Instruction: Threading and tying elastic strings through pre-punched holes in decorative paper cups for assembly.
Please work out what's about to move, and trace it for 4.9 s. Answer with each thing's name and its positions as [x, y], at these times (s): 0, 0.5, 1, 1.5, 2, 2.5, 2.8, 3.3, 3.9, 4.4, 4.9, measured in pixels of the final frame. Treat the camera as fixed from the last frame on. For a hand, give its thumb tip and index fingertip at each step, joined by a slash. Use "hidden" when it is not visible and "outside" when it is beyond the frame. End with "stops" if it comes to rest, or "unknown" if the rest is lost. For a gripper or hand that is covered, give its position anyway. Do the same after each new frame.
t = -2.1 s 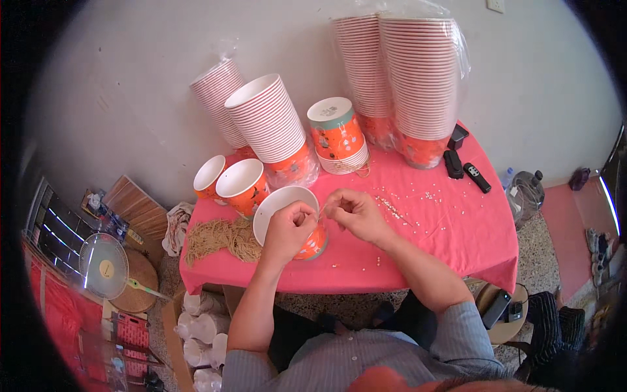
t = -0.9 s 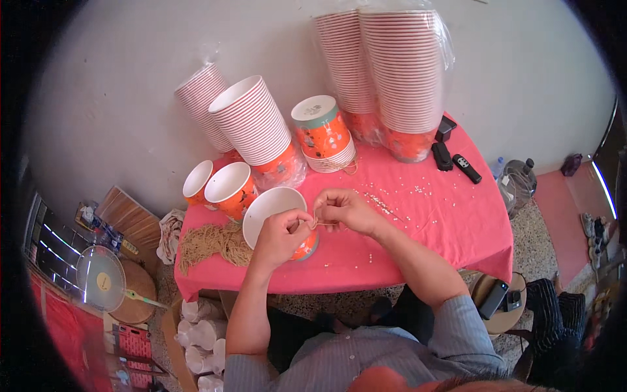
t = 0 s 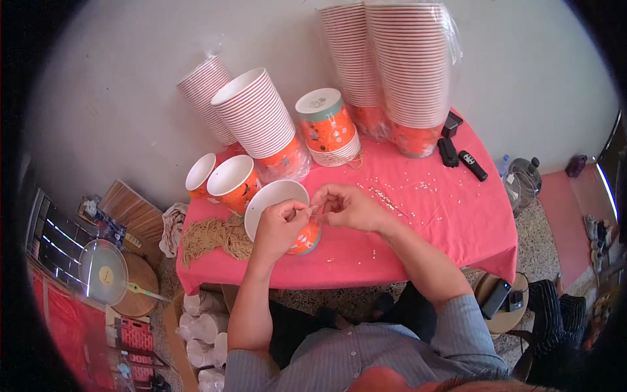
left hand: [308, 212]/[309, 214] [306, 210]/[309, 213] [307, 214]/[310, 216] [311, 215]/[312, 218] [312, 216]/[310, 220] [312, 216]/[310, 220] [309, 215]/[310, 218] [311, 214]/[310, 216] [310, 210]/[305, 209] [304, 208]/[306, 199] [303, 214]/[297, 211]
right hand: [321, 220]/[313, 204] [320, 218]/[319, 211] [318, 217]/[312, 209] [319, 213]/[315, 211] [320, 205]/[315, 208] [320, 210]/[316, 208] [321, 210]/[315, 205] [320, 210]/[316, 206] [321, 204]/[319, 201] [321, 204]/[318, 200] [318, 209]/[314, 203]

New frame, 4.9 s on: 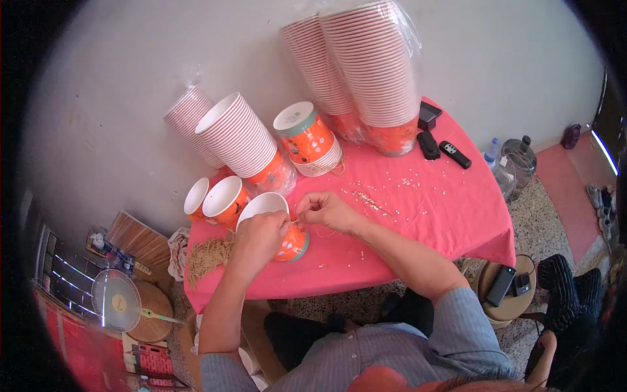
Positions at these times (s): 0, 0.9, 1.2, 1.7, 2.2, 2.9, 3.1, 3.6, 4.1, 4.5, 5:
tan elastic string: [296, 221] [315, 228] [316, 228] [317, 230] [317, 230] [307, 222] [306, 219] [297, 217] [287, 209] [288, 200] [338, 221]
left hand: [288, 225]/[282, 223] [293, 210]/[300, 204] [298, 206]/[305, 201] [296, 207]/[304, 200] [290, 206]/[297, 201] [264, 229]/[267, 222] [283, 230]/[281, 217] [301, 226]/[297, 224] [301, 234]/[298, 234] [300, 234]/[297, 235] [297, 233]/[293, 229]
right hand: [303, 219]/[298, 214] [303, 217]/[298, 212] [301, 213]/[297, 209] [303, 216]/[299, 210] [303, 216]/[298, 208] [316, 219]/[309, 213] [317, 217]/[311, 212] [308, 217]/[302, 214] [300, 196]/[290, 192] [333, 155]/[332, 139] [458, 191]/[463, 195]

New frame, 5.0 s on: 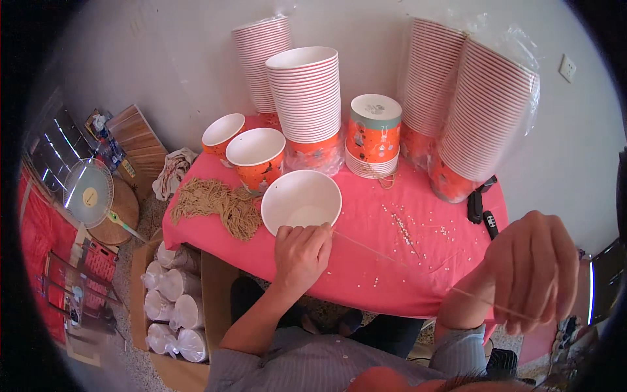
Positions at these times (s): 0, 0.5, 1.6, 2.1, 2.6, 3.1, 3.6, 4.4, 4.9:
orange decorated paper cup: [302, 206] [299, 209] [304, 213] [304, 213] [324, 215] [346, 221] [349, 220] [354, 221] [356, 212]
tan elastic string: [431, 278] [355, 240] [335, 249] [340, 240] [366, 226] [388, 215] [395, 221] [400, 226] [399, 211]
left hand: [330, 234]/[329, 228] [330, 234]/[329, 225] [307, 220]/[307, 214] [296, 205]/[294, 200] [286, 214]/[282, 197] [310, 229]/[301, 207] [313, 233]/[304, 210] [319, 233]/[308, 210] [312, 226]/[314, 212]
right hand: [550, 316]/[551, 320] [427, 183]/[420, 170] [317, 222]/[305, 198] [325, 211]/[322, 209] [327, 204]/[328, 201] [325, 215]/[324, 209] [327, 217]/[326, 212] [323, 220]/[323, 215] [324, 220]/[321, 215]

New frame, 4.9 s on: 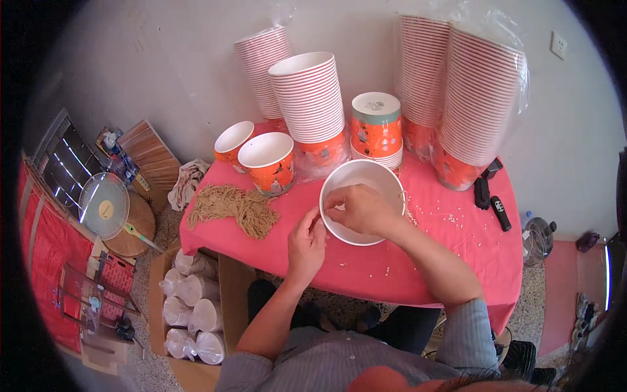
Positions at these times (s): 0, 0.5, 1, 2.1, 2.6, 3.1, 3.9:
orange decorated paper cup: [362, 203] [363, 201] [358, 199] [370, 224] [364, 226] [363, 224] [363, 233]
tan elastic string: [404, 200] [404, 198] [316, 200] [343, 199] [332, 202] [337, 195] [326, 215]
left hand: [321, 219]/[323, 207] [315, 217]/[317, 215] [305, 199]/[304, 194] [340, 212]/[343, 215] [327, 200]/[333, 208] [327, 203]/[334, 208] [325, 210]/[330, 210]
right hand: [333, 213]/[330, 209] [334, 212]/[332, 206] [335, 204]/[326, 190] [349, 184]/[336, 175] [344, 204]/[345, 197] [356, 190]/[353, 189] [341, 220]/[334, 216]

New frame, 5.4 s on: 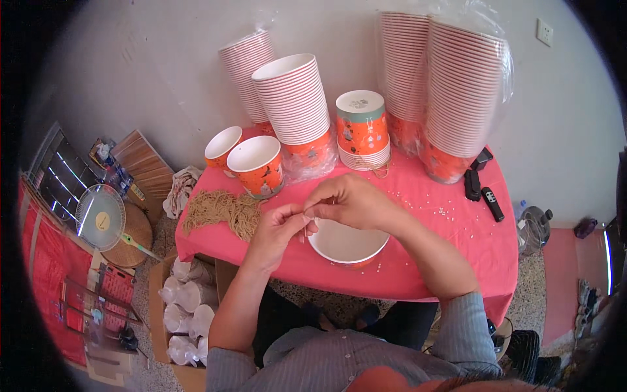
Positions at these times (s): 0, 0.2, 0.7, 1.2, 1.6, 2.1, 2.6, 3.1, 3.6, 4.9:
tan elastic string: [307, 218] [307, 218] [310, 219] [309, 217] [312, 216] [315, 221] stops
left hand: [307, 215]/[313, 217] [306, 217]/[313, 218] [304, 217]/[312, 219] [302, 215]/[309, 220] [308, 220]/[311, 229] [313, 228]/[315, 231] stops
right hand: [315, 217]/[308, 212] [313, 213]/[307, 211] [316, 212]/[309, 207] [321, 216]/[316, 211] [320, 211]/[316, 205] [318, 216]/[316, 217] [323, 219]/[316, 218] [320, 219]/[316, 217] [322, 221]/[316, 215] [325, 224]/[320, 216]

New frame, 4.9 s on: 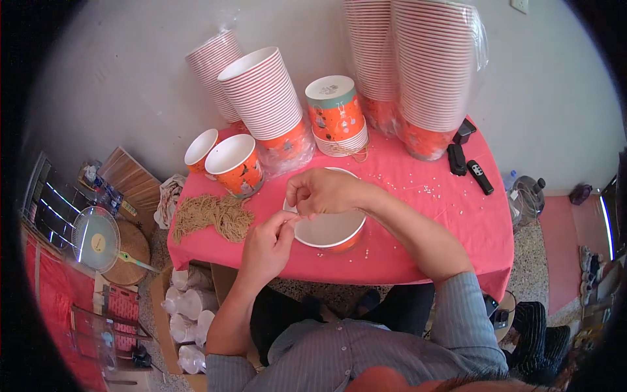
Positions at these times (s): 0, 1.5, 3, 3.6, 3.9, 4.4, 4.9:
orange decorated paper cup: [327, 214] [322, 212] [322, 201] [322, 203] [325, 204] [322, 203] [290, 197]
tan elastic string: [298, 215] [291, 198] [288, 208] [281, 205] [283, 205] [289, 201] [303, 184]
left hand: [291, 223]/[296, 220] [276, 211]/[282, 209] [282, 211]/[282, 207] [288, 216]/[289, 215] [289, 217]/[290, 213] [294, 224]/[295, 217] [248, 200]/[249, 194]
right hand: [304, 217]/[298, 209] [309, 185]/[297, 179] [293, 212]/[289, 199] [282, 194]/[280, 203] [282, 193]/[279, 202] [288, 182]/[284, 194] [315, 193]/[315, 182]

